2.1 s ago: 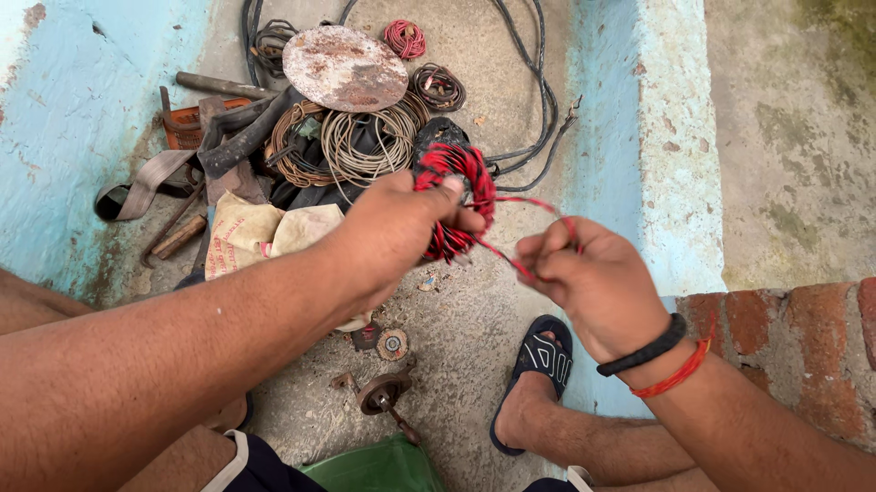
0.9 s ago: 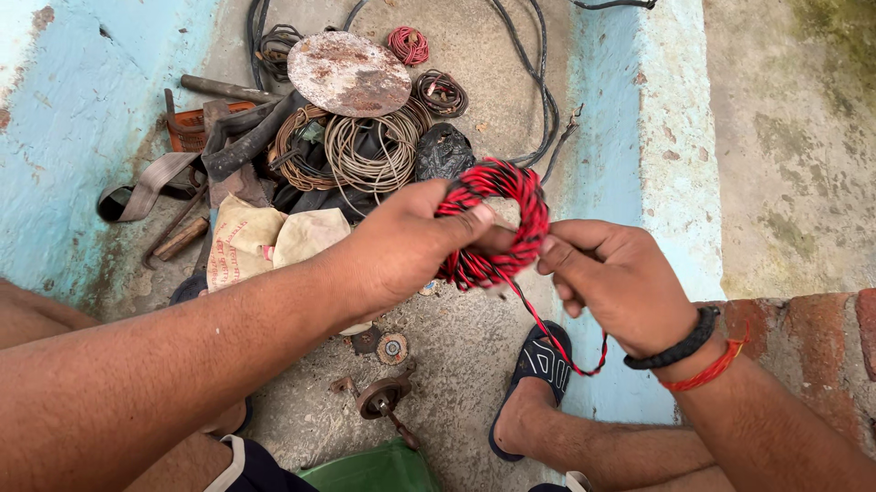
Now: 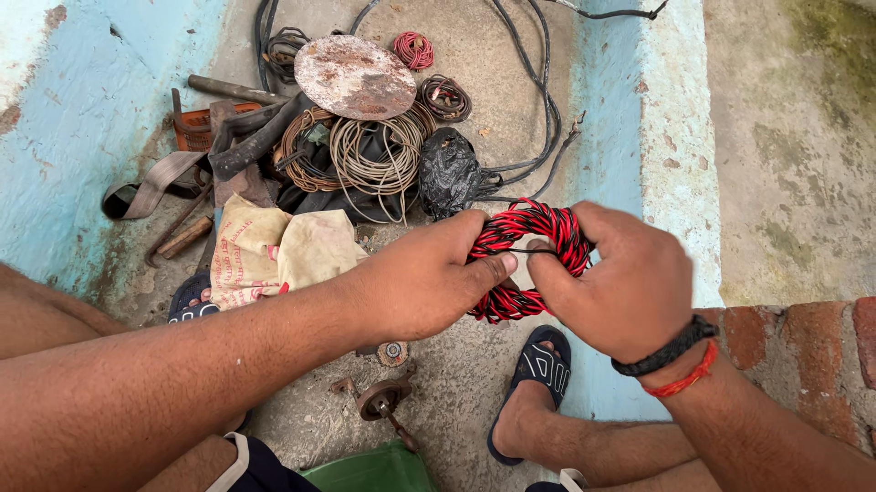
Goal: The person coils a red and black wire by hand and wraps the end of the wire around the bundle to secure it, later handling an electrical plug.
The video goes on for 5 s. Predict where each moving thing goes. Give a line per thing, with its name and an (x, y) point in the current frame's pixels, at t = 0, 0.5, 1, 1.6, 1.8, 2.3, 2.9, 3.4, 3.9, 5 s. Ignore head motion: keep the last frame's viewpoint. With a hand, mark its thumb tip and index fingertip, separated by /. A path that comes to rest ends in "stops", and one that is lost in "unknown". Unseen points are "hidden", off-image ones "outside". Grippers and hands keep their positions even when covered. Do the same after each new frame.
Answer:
red and black wire coil with white plug: (528, 260) (517, 265) (506, 265) (493, 271) (490, 278) (497, 300) (504, 349) (492, 323) (509, 289) (506, 257)
left hand: (512, 265)/(493, 254) (494, 274)/(469, 229) (504, 271)/(498, 273) (489, 278)/(496, 270) (470, 277)/(474, 258) (477, 287)/(477, 270) (476, 347)/(473, 316) (468, 320)/(467, 290) (488, 293)/(478, 256) (488, 269)/(494, 200)
right hand: (539, 244)/(560, 236) (541, 246)/(542, 203) (533, 255)/(536, 229) (522, 267)/(522, 250) (554, 240)/(561, 237) (844, 116)/(827, 170) (773, 161)/(736, 167) (611, 205)/(640, 152) (541, 251)/(505, 232) (521, 244)/(502, 210)

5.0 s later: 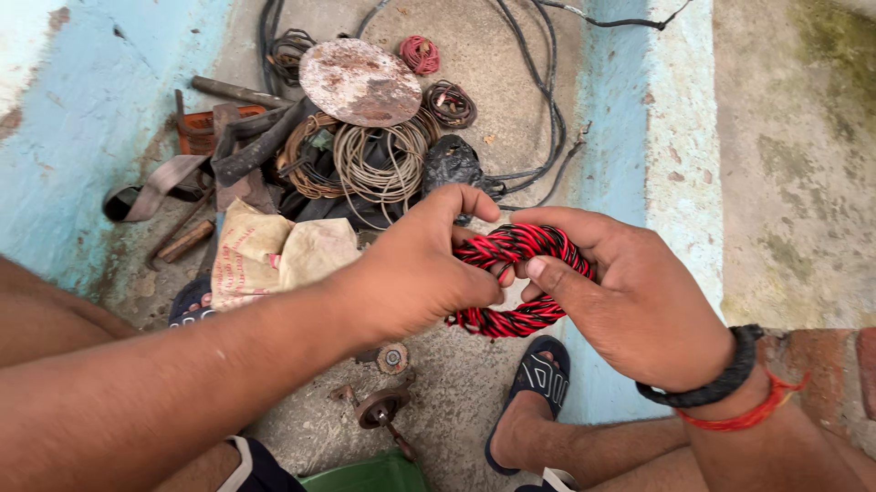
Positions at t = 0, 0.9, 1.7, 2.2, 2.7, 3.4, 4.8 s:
red and black wire coil with white plug: (516, 280) (527, 305) (524, 346) (530, 330) (514, 335) (509, 311) (536, 302)
left hand: (498, 292)/(505, 220) (356, 42)/(401, 162) (479, 311)/(505, 268) (472, 347)/(477, 337) (425, 283)/(451, 272) (454, 286)/(498, 296) (456, 283)/(469, 289)
right hand: (532, 268)/(513, 231) (542, 295)/(526, 249) (539, 329)/(508, 294) (547, 317)/(523, 276) (531, 325)/(509, 311) (525, 299)/(507, 271) (561, 301)/(539, 276)

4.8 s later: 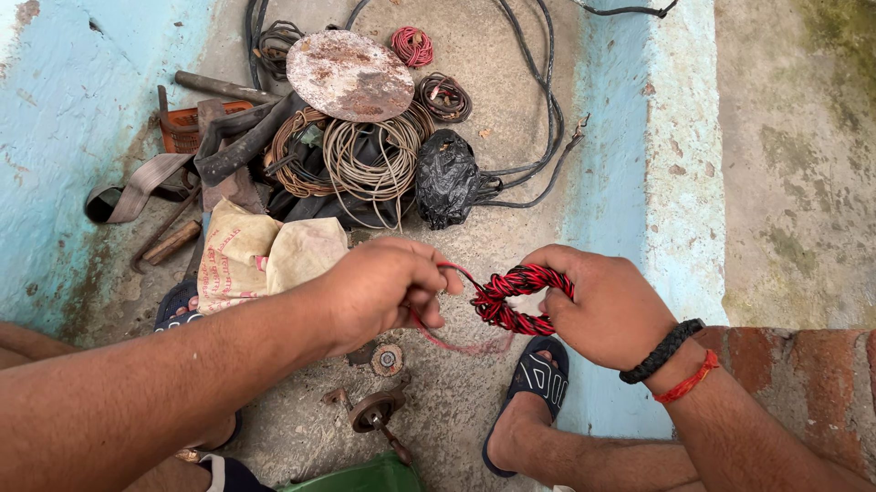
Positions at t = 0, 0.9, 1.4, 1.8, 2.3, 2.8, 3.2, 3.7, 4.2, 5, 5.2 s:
red and black wire coil with white plug: (524, 299) (500, 318) (493, 319) (507, 306) (515, 289) (515, 296) (502, 364) (515, 346) (519, 346) (515, 330) (522, 352)
left hand: (443, 281)/(456, 288) (463, 285)/(478, 289) (468, 303)/(470, 298) (475, 327)/(467, 259) (471, 307)/(483, 265) (473, 297)/(472, 292) (480, 338)/(488, 337) (502, 372)/(471, 376) (493, 357)/(454, 371) (467, 296)/(446, 307) (456, 277)/(453, 279)
right hand: (550, 297)/(527, 273) (520, 327)/(503, 287) (492, 303)/(487, 292) (493, 293)/(493, 293) (517, 277)/(499, 268) (532, 268)/(510, 274) (510, 283)/(472, 294) (502, 277)/(486, 298) (512, 266)/(488, 298) (514, 303)/(490, 275) (533, 301)/(488, 295)

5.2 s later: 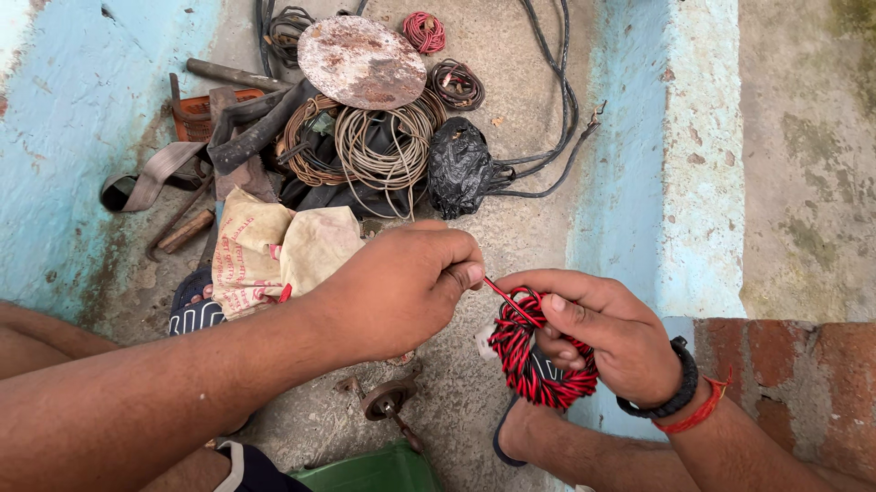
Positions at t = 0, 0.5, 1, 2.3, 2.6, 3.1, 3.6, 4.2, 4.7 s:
red and black wire coil with white plug: (539, 350) (524, 356) (510, 336) (518, 308) (523, 305) (529, 323) (532, 322) (517, 329) (516, 321)
left hand: (473, 272)/(470, 274) (491, 328)/(503, 330) (461, 336)/(483, 330) (502, 347)/(466, 342) (489, 296)/(491, 319) (498, 290)/(485, 269) (465, 217)/(464, 208) (490, 241)/(505, 241) (476, 293)/(484, 284)
right hand: (552, 298)/(504, 290) (555, 301)/(500, 275) (507, 312)/(487, 276) (516, 294)/(505, 266) (518, 291)/(511, 260) (531, 310)/(513, 278) (537, 305)/(516, 275) (524, 315)/(499, 283) (518, 312)/(507, 270)

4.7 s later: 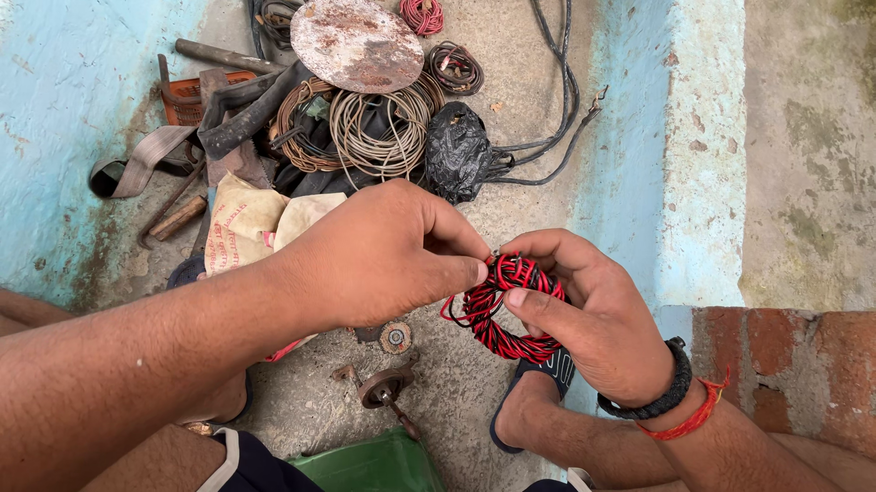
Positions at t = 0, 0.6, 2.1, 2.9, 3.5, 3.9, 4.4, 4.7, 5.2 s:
red and black wire coil with white plug: (513, 306) (508, 302) (483, 282) (481, 277) (524, 286) (549, 329) (557, 347) (563, 326) (558, 323)
left hand: (473, 278)/(481, 270) (441, 296)/(424, 288) (465, 246)/(467, 250) (461, 228)/(485, 210) (460, 194)/(446, 190) (431, 177)/(416, 173) (453, 187)/(438, 177) (468, 237)/(463, 216) (497, 277)/(502, 276)
right hand: (515, 298)/(505, 256) (499, 303)/(493, 260) (486, 299)/(488, 240) (486, 283)/(491, 225) (543, 286)/(507, 236) (571, 273)/(514, 265) (583, 282)/(518, 280) (591, 255)/(527, 255) (598, 253)/(532, 254)

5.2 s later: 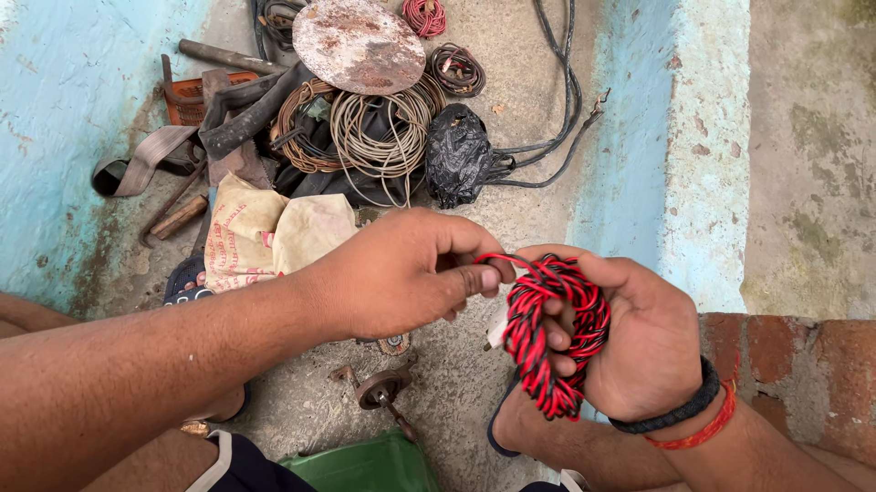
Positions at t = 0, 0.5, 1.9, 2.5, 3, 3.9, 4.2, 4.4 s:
red and black wire coil with white plug: (554, 331) (522, 335) (480, 236) (486, 244) (474, 236) (487, 253) (484, 263) (481, 272)
left hand: (493, 283)/(499, 283) (507, 324)/(473, 339) (486, 249)/(502, 272) (489, 266)/(509, 297) (495, 267)/(483, 280) (481, 262)/(482, 242) (493, 300)/(482, 263) (498, 299)/(489, 268)
right hand: (595, 261)/(529, 260) (540, 255)/(485, 254) (481, 333)/(500, 311) (475, 320)/(461, 301) (495, 299)/(486, 303) (511, 280)/(508, 258) (505, 281)/(513, 250) (504, 286)/(505, 245)

